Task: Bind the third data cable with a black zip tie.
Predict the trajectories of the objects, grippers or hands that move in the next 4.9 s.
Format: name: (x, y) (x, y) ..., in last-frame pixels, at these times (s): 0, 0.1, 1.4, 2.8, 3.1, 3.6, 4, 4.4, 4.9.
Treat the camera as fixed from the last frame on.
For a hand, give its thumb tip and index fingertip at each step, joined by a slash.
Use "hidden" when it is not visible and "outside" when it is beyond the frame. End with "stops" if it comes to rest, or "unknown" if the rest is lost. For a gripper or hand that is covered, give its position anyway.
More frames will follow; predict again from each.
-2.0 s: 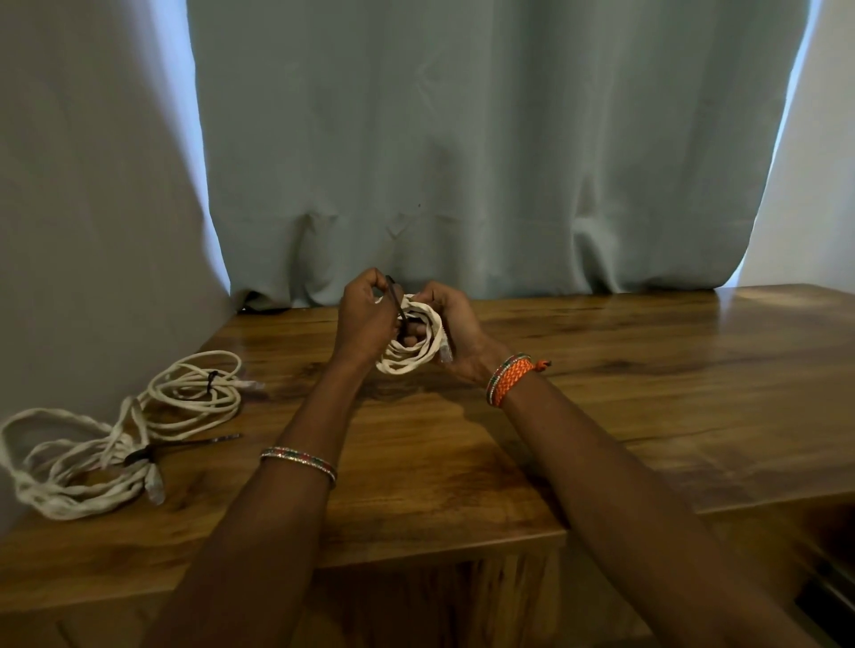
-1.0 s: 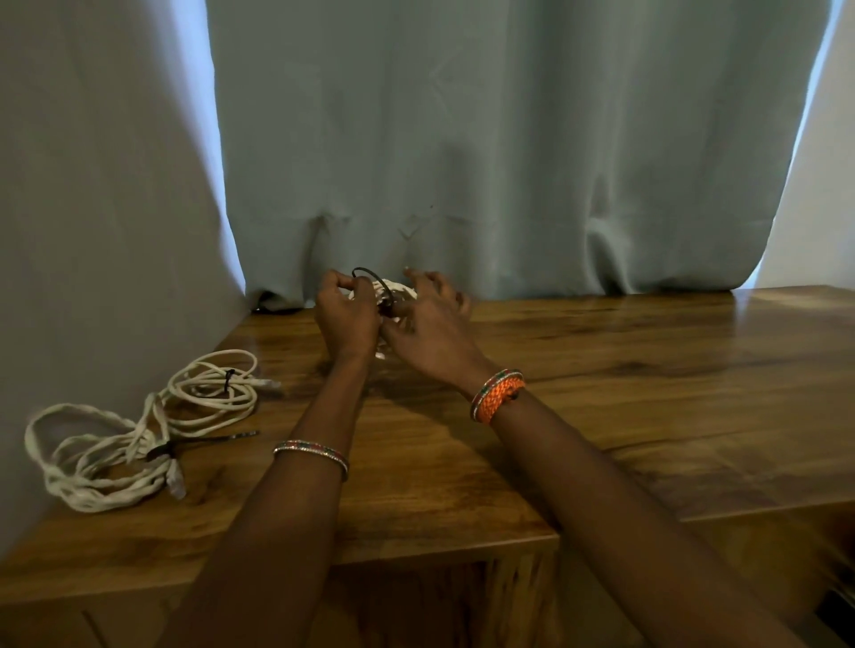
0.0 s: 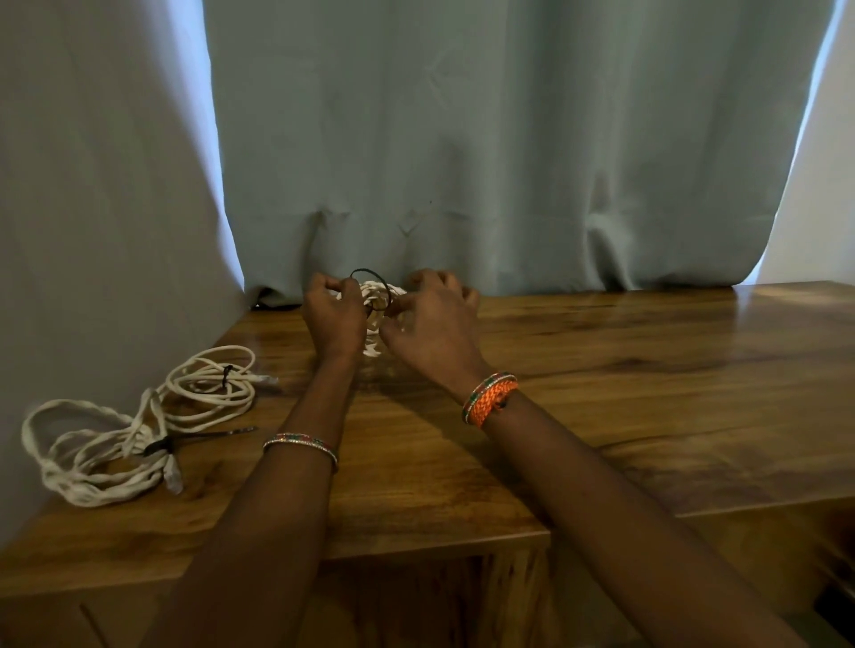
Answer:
small coiled white data cable: (377, 313) (381, 308) (366, 326) (372, 356) (381, 361) (389, 360) (365, 345) (353, 346) (404, 305)
black zip tie: (382, 282) (385, 280) (366, 303) (467, 349) (474, 351) (461, 323) (369, 307) (360, 322) (366, 291)
left hand: (346, 280)/(347, 287) (352, 279)/(353, 284) (340, 278)/(340, 283) (340, 308)/(344, 323) (361, 303)/(338, 308) (363, 301)/(361, 294) (332, 321)/(328, 326) (306, 320)/(304, 323) (364, 273)/(367, 238)
right hand: (383, 312)/(392, 307) (382, 319)/(389, 314) (377, 310)/(393, 338) (479, 344)/(489, 337) (499, 308)/(496, 307) (464, 313)/(468, 320) (398, 298)/(406, 307) (382, 322)/(394, 329) (389, 325)/(379, 328)

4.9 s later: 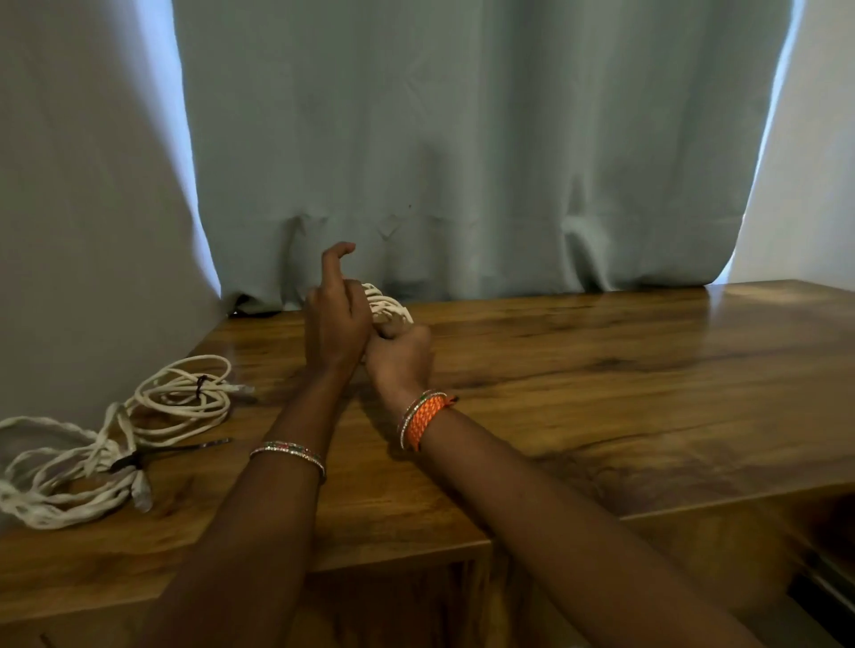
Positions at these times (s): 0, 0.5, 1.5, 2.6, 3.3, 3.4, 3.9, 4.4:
small coiled white data cable: (382, 310) (390, 305) (387, 354) (400, 342) (398, 342) (396, 341) (389, 345) (381, 349)
black zip tie: (344, 297) (350, 262) (389, 303) (393, 314) (383, 311) (381, 312) (374, 316) (368, 310)
left hand: (340, 279)/(343, 244) (357, 266)/(341, 245) (380, 286)/(389, 300) (381, 271)/(396, 266) (377, 273)/(392, 281) (375, 275)/(390, 283) (367, 289)/(385, 300) (365, 305)/(375, 321)
right hand: (368, 330)/(357, 334) (377, 312)/(382, 319) (407, 249)/(388, 258) (411, 308)/(410, 308) (400, 327)/(398, 336) (408, 330)/(401, 335) (378, 346)/(376, 337) (381, 307)/(371, 293)

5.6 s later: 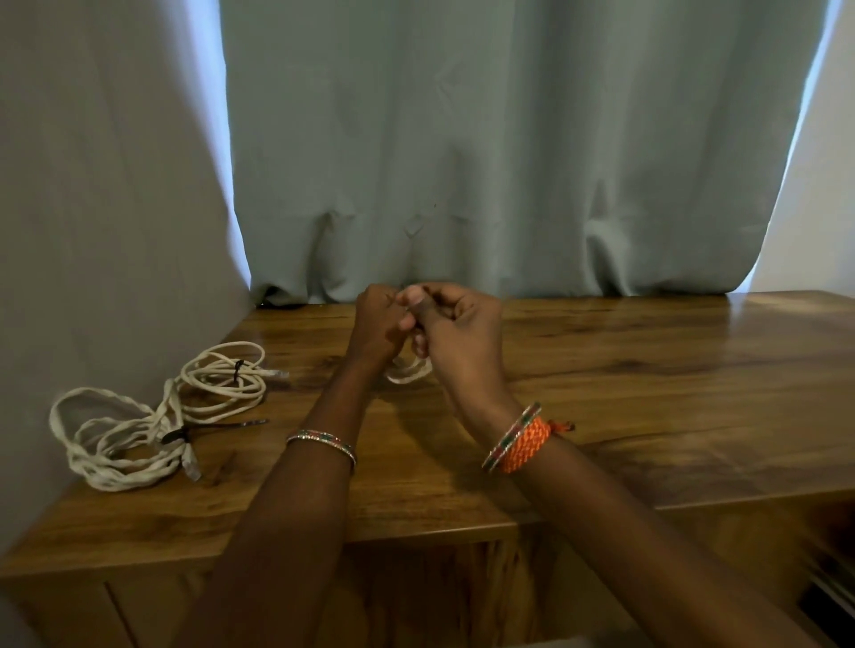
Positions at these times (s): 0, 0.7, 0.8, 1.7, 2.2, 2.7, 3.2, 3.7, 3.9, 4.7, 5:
small coiled white data cable: (409, 358) (429, 321) (422, 315) (421, 332) (411, 342) (442, 344) stops
black zip tie: hidden (415, 292) (404, 287) (410, 294) (399, 305) (436, 314) (432, 321) stops
left hand: (416, 297)/(412, 322) (388, 263)/(393, 299) (379, 259)/(387, 298) (392, 278)/(407, 302) (389, 290)/(402, 314) (423, 299)/(428, 304) stops
right hand: (415, 290)/(402, 296) (432, 332)/(429, 319) (426, 326)/(422, 320) (418, 323)/(415, 301) (412, 317)/(408, 310) (446, 289)/(439, 289) (439, 295)/(438, 292) stops

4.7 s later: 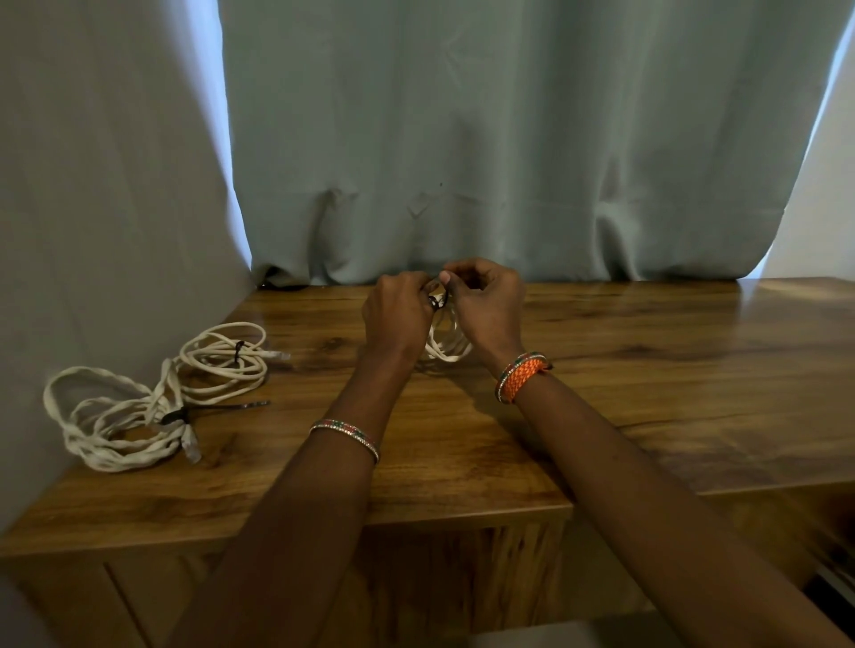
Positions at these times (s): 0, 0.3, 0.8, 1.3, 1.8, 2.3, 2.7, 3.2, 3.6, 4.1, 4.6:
small coiled white data cable: (448, 330) (446, 332) (442, 342) (462, 346) (463, 348) (451, 319) (445, 323) (447, 334) (450, 338) (444, 343) (452, 346)
black zip tie: (438, 301) (437, 303) (438, 313) (462, 305) (467, 305) (445, 272) (443, 279) (443, 303) (447, 310) (439, 315) (446, 319)
left hand: (421, 280)/(429, 286) (423, 283)/(429, 289) (426, 291)/(436, 286) (457, 299)/(472, 293) (461, 296)/(469, 305) (445, 278)/(449, 273) (448, 280)/(444, 279) (437, 276)/(436, 278) (432, 281)/(438, 283) (426, 283)/(430, 279) (429, 291)/(437, 286)
right hand: (446, 275)/(445, 268) (442, 277)/(441, 271) (446, 283)/(445, 281) (476, 299)/(468, 292) (485, 285)/(483, 276) (445, 277)/(448, 278) (434, 276)/(438, 289) (453, 304)/(435, 296) (439, 299)/(435, 303) (438, 307)/(439, 303) (441, 297)/(434, 311)

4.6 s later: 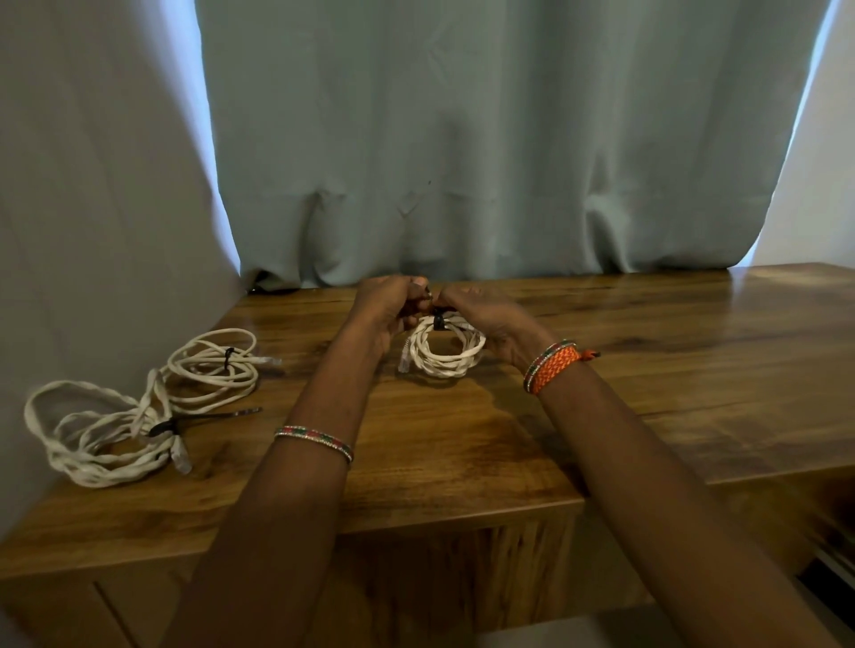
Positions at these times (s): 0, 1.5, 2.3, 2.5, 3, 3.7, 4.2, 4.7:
small coiled white data cable: (445, 345) (433, 347) (440, 346) (449, 341) (436, 339) (441, 345) (449, 345) (428, 348)
black zip tie: (438, 318) (450, 291) (441, 311) (447, 309) (442, 303) (442, 314) (453, 312) (435, 315)
left hand: (420, 290)/(428, 285) (437, 311)/(445, 304) (462, 285)/(447, 300) (468, 282)/(455, 297) (438, 299)/(453, 307) (439, 302)/(448, 316) (435, 324)/(447, 318) (446, 301)/(449, 315)
right hand: (432, 296)/(426, 310) (442, 294)/(446, 297) (462, 288)/(464, 294) (470, 287)/(471, 291) (448, 287)/(449, 292) (446, 293)/(448, 295) (454, 289)/(461, 290) (447, 288)/(448, 286)

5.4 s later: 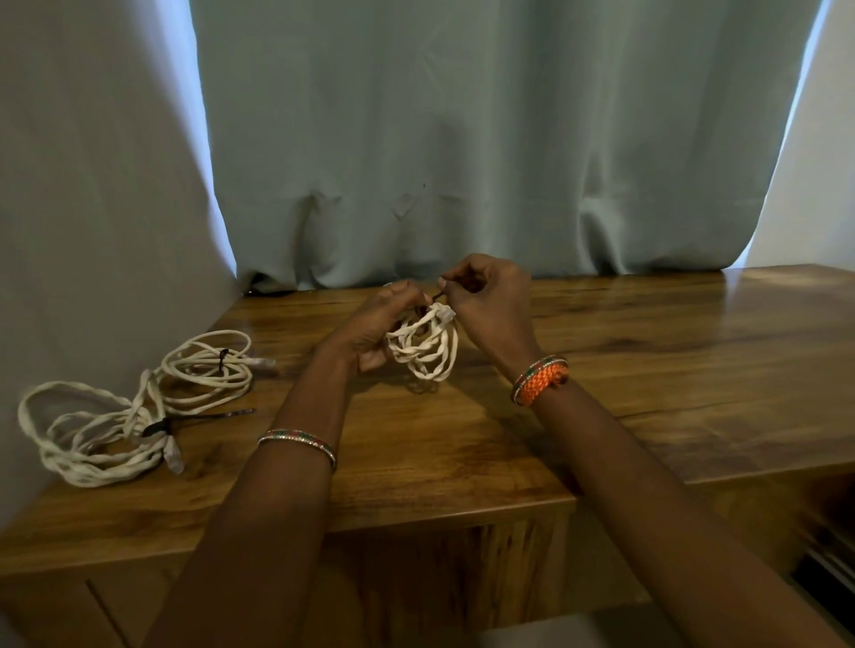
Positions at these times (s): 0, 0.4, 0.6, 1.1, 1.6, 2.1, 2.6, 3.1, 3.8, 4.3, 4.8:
small coiled white data cable: (423, 342) (418, 333) (426, 345) (423, 347) (425, 349) (426, 354) (427, 361) (428, 352) (428, 334) (418, 336) (286, 318)
black zip tie: (434, 298) (435, 287) (445, 295) (448, 300) (450, 301) (450, 308) (449, 319) (440, 312) (432, 299) (430, 313) (323, 333)
left hand: (429, 302)/(430, 303) (426, 289)/(427, 295) (444, 301)/(441, 304) (443, 307)/(443, 302) (450, 309)/(445, 303) (442, 312)/(445, 310) (445, 321)/(448, 317) (446, 310)/(450, 308) (432, 292)/(435, 292) (373, 264)/(385, 254) (144, 281)/(177, 283)
right hand: (444, 280)/(441, 280) (456, 289)/(442, 278) (455, 282)/(448, 275) (457, 297)/(450, 291) (463, 298)/(454, 290) (462, 306)/(455, 300) (455, 316)/(450, 308) (457, 302)/(452, 291) (449, 297)/(442, 278) (428, 321)/(425, 322) (292, 307)/(291, 310)

